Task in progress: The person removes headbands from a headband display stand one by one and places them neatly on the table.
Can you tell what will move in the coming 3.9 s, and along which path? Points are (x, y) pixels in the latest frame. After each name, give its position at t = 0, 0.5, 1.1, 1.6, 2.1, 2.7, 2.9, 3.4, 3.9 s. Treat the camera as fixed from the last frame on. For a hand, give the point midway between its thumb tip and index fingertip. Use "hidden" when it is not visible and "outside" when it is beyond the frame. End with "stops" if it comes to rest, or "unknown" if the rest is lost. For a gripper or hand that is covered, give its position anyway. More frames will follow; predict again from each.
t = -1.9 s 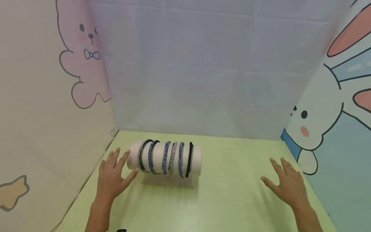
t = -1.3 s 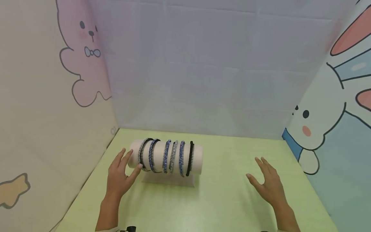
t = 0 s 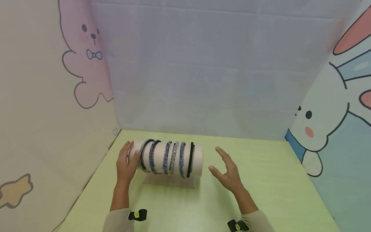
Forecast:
black toothed headband: (191, 159) (191, 159) (191, 159) (191, 159) (191, 159) (193, 160) (196, 160) (198, 159) (201, 159)
right hand: (213, 159) (201, 156) (192, 151) (187, 154) (187, 157) (188, 157) (190, 156) (193, 155) (197, 154)

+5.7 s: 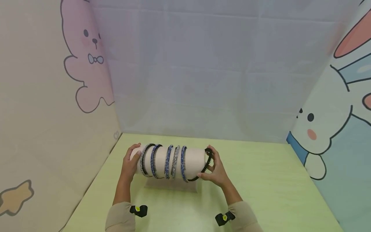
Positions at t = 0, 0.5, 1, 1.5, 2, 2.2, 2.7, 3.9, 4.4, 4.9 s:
black toothed headband: (208, 164) (209, 163) (209, 164) (208, 163) (206, 162) (207, 162) (211, 163) (213, 165) (211, 167) (217, 168)
right hand: (202, 158) (203, 159) (203, 159) (201, 159) (201, 157) (201, 157) (204, 157) (205, 162) (206, 163) (217, 161)

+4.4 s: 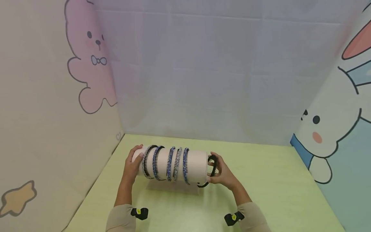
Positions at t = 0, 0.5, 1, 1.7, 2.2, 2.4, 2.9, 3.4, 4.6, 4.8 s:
black toothed headband: (213, 169) (219, 171) (225, 173) (229, 173) (226, 171) (224, 170) (224, 165) (221, 161) (219, 168) (219, 168)
right hand: (209, 165) (220, 164) (227, 165) (231, 164) (225, 162) (223, 162) (220, 159) (218, 156) (216, 166) (216, 166)

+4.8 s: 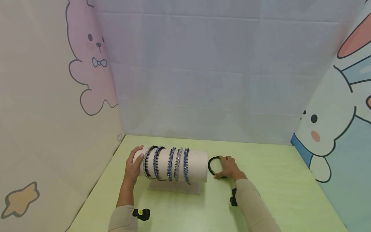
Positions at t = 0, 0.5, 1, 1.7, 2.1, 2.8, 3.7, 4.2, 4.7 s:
right hand: (217, 166) (216, 166) (215, 163) (212, 159) (211, 158) (205, 155) (195, 150) (188, 153) (184, 158)

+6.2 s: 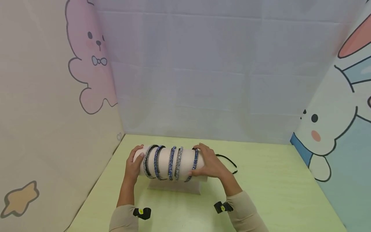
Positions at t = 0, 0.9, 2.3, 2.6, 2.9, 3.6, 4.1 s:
blue rhinestone headband: (195, 163) (199, 164) (207, 165) (208, 165) (208, 165) (207, 165) (213, 166)
right hand: (191, 160) (193, 160) (202, 160) (203, 160) (203, 160) (203, 160) (208, 162)

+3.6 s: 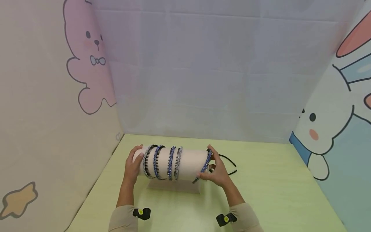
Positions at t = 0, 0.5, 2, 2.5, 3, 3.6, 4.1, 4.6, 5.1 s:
blue rhinestone headband: (207, 164) (212, 166) (225, 171) (232, 171) (240, 170) (248, 170) (251, 168) stops
right hand: (202, 159) (208, 161) (225, 165) (233, 163) (240, 163) (248, 165) (248, 163) (248, 164) (247, 166)

